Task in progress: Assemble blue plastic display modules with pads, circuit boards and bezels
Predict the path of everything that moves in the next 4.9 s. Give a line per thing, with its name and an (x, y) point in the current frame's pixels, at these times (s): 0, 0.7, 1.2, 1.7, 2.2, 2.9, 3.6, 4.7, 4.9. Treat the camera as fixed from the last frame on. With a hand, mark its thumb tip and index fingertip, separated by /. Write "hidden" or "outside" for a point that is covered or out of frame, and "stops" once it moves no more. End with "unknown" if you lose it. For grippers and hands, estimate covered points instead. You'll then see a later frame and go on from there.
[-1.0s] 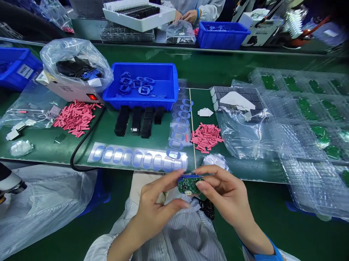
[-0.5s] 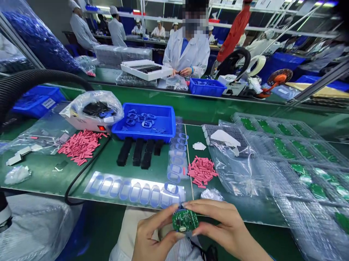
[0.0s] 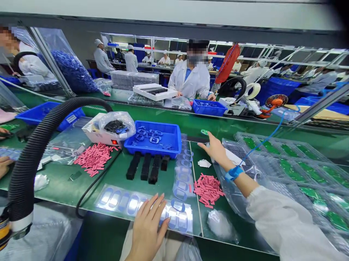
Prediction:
green circuit board module with blue bezel: (205, 132) (217, 136) hidden hidden hidden hidden hidden hidden hidden
long stack of black pads: (155, 169) (155, 169) (155, 169) (155, 169) (156, 169) (156, 170) (161, 170) (169, 168) (168, 167)
right hand: (199, 142)/(203, 136) (168, 172)/(174, 173) (168, 165)/(171, 164) (166, 161)/(173, 163) (153, 181)/(156, 168) (152, 182)/(157, 166) (158, 183)/(160, 167) (165, 178)/(170, 162) (164, 178)/(171, 162)

